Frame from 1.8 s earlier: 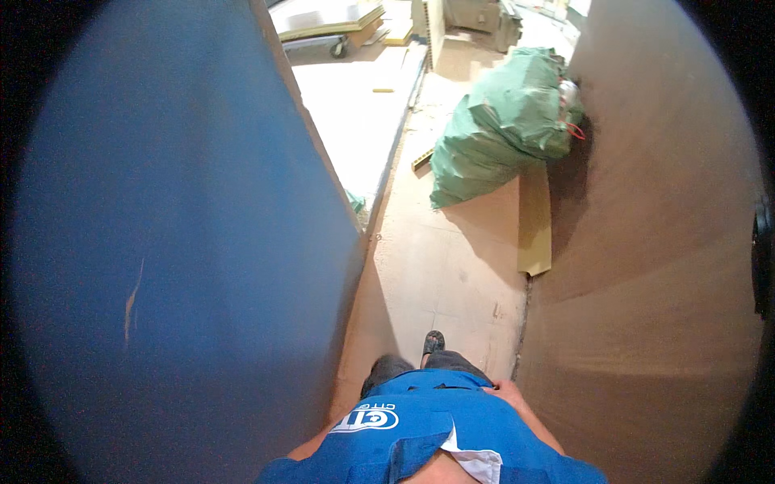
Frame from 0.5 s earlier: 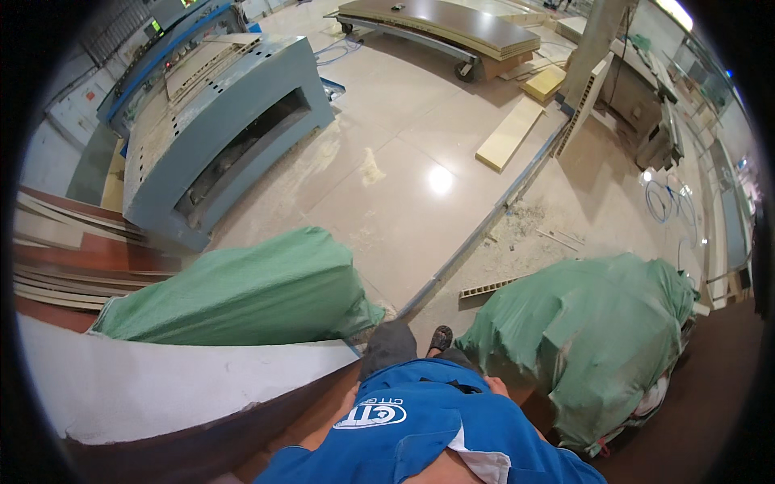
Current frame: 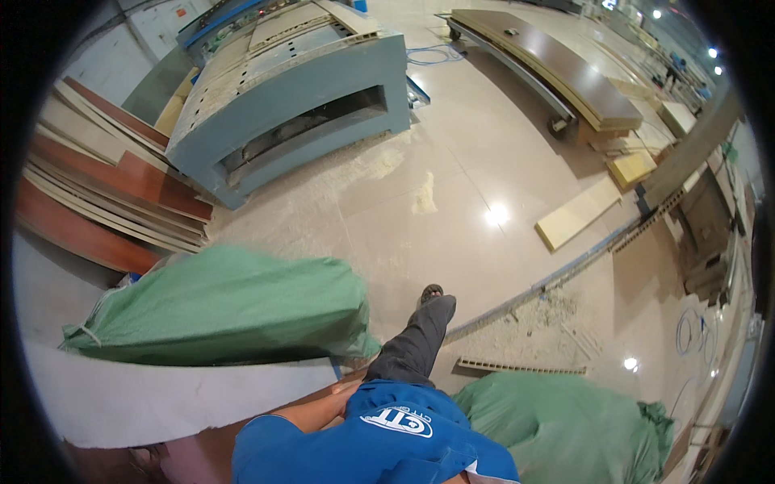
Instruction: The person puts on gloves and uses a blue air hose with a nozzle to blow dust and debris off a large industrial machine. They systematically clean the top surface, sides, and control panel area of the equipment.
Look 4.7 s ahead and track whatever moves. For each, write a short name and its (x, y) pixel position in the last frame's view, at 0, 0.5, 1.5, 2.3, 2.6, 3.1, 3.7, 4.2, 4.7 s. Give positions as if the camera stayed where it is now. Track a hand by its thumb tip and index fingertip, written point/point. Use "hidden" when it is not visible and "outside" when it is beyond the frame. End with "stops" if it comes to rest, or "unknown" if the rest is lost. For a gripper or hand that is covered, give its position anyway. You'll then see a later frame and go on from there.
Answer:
grey work glove with green cuff: hidden (512, 32) (512, 32) (512, 32) (512, 32) (512, 32) (511, 33) (492, 6) outside
grey work glove with green cuff: hidden (512, 32) (512, 32) (512, 32) (512, 32) (512, 32) (512, 34) (493, 6) (470, 3)
right hand: (475, 411)/(475, 413) (529, 314)/(524, 319) (591, 151)/(591, 154) (580, 97)/(580, 97) (547, 52)/(547, 55) (527, 41)/(527, 43) (513, 43)/(512, 45) (499, 14)/(497, 13) (475, 3)/(473, 2)

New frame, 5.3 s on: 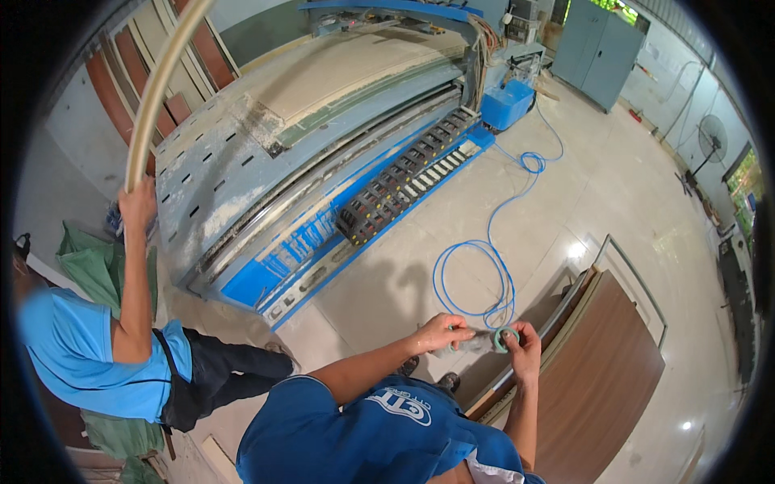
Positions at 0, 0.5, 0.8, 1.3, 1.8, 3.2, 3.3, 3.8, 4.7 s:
grey work glove with green cuff: (446, 347) (470, 343) (495, 338) (514, 307) (511, 308) hidden hidden (503, 327) (494, 314)
grey work glove with green cuff: (482, 342) (540, 330) (544, 331) (506, 333) (534, 350) hidden hidden hidden hidden
left hand: (471, 336)/(465, 338) (492, 328)/(494, 324) (517, 338)/(520, 323) (508, 294)/(513, 291) (504, 294)/(507, 293) (529, 342)/(531, 339) (515, 344)/(518, 343) (490, 323)/(494, 319) (490, 309)/(489, 311)
right hand: (507, 334)/(508, 332) (581, 317)/(577, 315) (578, 321)/(576, 317) (555, 318)/(555, 313) (565, 336)/(569, 341) (517, 336)/(524, 337) (518, 340)/(525, 340) (490, 352)/(496, 348) (485, 343)/(489, 342)

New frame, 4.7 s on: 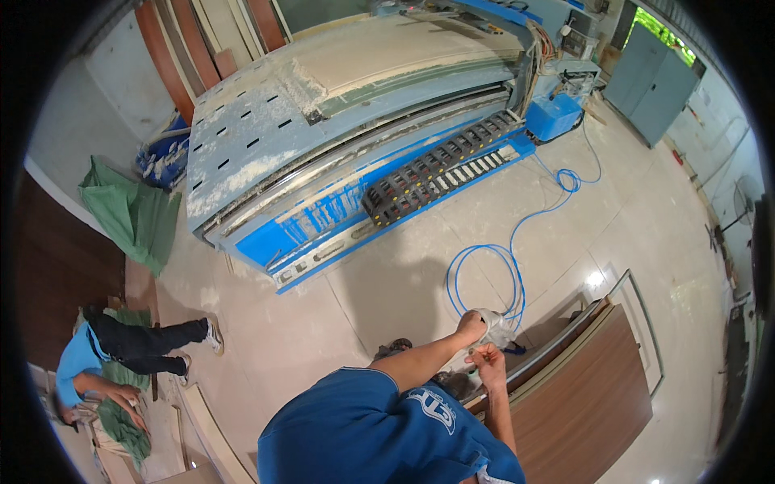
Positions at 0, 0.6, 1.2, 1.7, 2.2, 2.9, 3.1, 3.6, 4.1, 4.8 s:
grey work glove with green cuff: hidden hidden hidden hidden hidden (466, 394) (471, 385) (467, 397) (522, 354) (513, 351)
left hand: (489, 321)/(488, 322) (475, 352)/(468, 350) (486, 293)/(491, 301) (492, 299)/(498, 312) (470, 377)/(468, 374) (478, 361)/(479, 356) (492, 331)/(492, 323) (500, 325)/(493, 337) (514, 362)/(517, 358) (517, 331)/(522, 331)
right hand: (475, 353)/(479, 353) (483, 346)/(482, 345) (478, 349)/(485, 348) (470, 365)/(471, 368) (473, 371)/(475, 367) (473, 368)/(468, 369) (488, 361)/(484, 362) (459, 371)/(457, 375) (560, 337)/(549, 334) (543, 346)/(554, 332)

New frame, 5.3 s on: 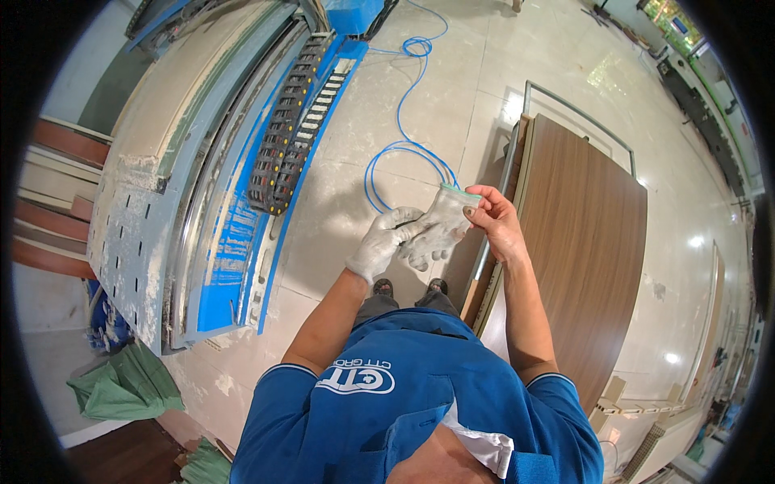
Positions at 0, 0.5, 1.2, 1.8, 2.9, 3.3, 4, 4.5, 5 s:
grey work glove with green cuff: (438, 226) (441, 229) (442, 257) hidden hidden hidden hidden hidden hidden
left hand: (424, 222)/(430, 219) (437, 212)/(436, 225) (440, 238)/(441, 244) (452, 256)/(448, 252) (453, 253)/(446, 240) (473, 277)/(471, 279) (458, 243)/(458, 244) (466, 267)/(460, 273) (486, 258)/(479, 264)
right hand: (468, 209)/(469, 192) (450, 240)/(449, 231) (449, 233)/(449, 228) (453, 226)/(445, 232) (428, 245)/(427, 230) (429, 223)/(424, 216) (507, 172)/(478, 147) (463, 195)/(475, 211) (487, 200)/(488, 202)

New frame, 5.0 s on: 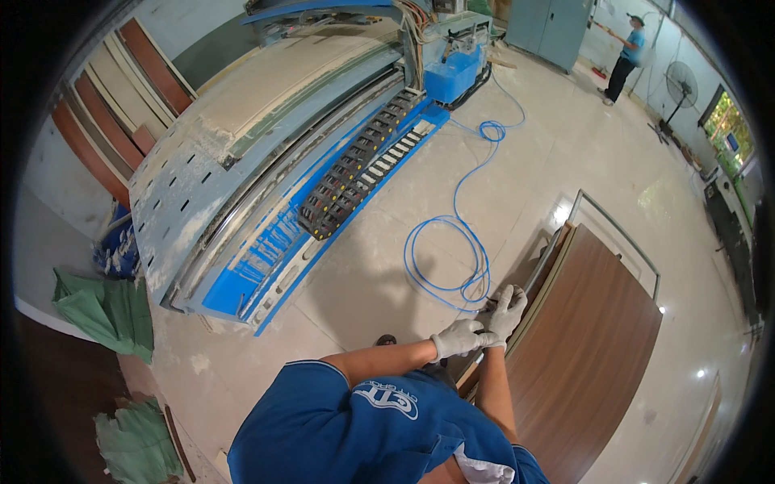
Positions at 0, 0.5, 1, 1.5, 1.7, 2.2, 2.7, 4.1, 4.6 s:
blue air hose with nozzle gun: (497, 304) (497, 304) (497, 304) (497, 304) (499, 310) (492, 269) (501, 207) (499, 77) (511, 54)
left hand: (494, 338)/(486, 341) (477, 334)/(475, 338) (402, 305)/(398, 308) (392, 320)/(390, 317) (394, 314)/(394, 310) (450, 281)/(450, 278) (492, 239)/(491, 251) (449, 208)/(445, 210) (480, 156)/(478, 157)
right hand: (512, 287)/(512, 290) (474, 294)/(477, 292) (462, 323)/(463, 329) (453, 312)/(450, 316) (456, 315)/(447, 318) (477, 299)/(475, 300) (516, 270)/(508, 272) (509, 67)/(502, 76) (518, 43)/(513, 51)

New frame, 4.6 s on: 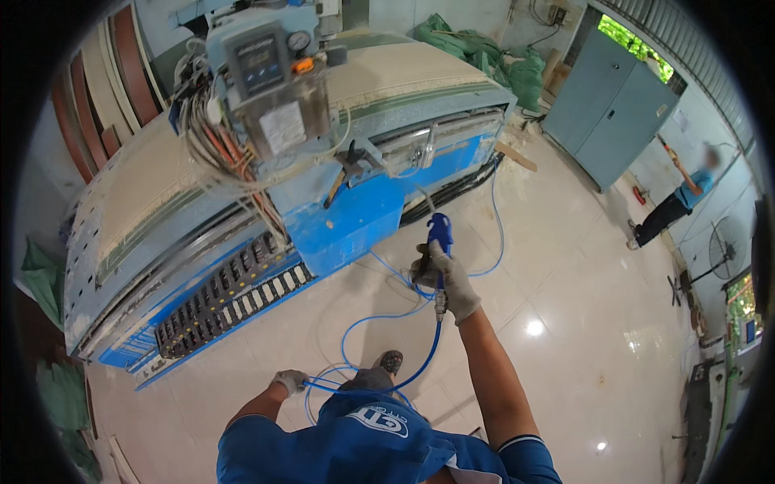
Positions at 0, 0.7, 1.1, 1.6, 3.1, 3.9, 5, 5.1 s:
blue air hose with nozzle gun: (440, 236) (550, 164) (556, 137) (547, 108) (501, 79) (500, 82) (481, 86) (481, 85)
left hand: (300, 388)/(303, 385) (449, 310)/(441, 313) (488, 281)/(478, 289) (527, 212)/(519, 217) (562, 179)/(559, 185) (567, 183)/(566, 190) (568, 199)/(569, 205) (567, 199)/(567, 205)
right hand: (437, 243)/(422, 251) (554, 160)/(543, 167) (558, 135)/(552, 141) (541, 108)/(542, 114) (490, 87)/(492, 92) (496, 86)/(496, 93) (470, 95)/(473, 102) (469, 93)/(472, 100)

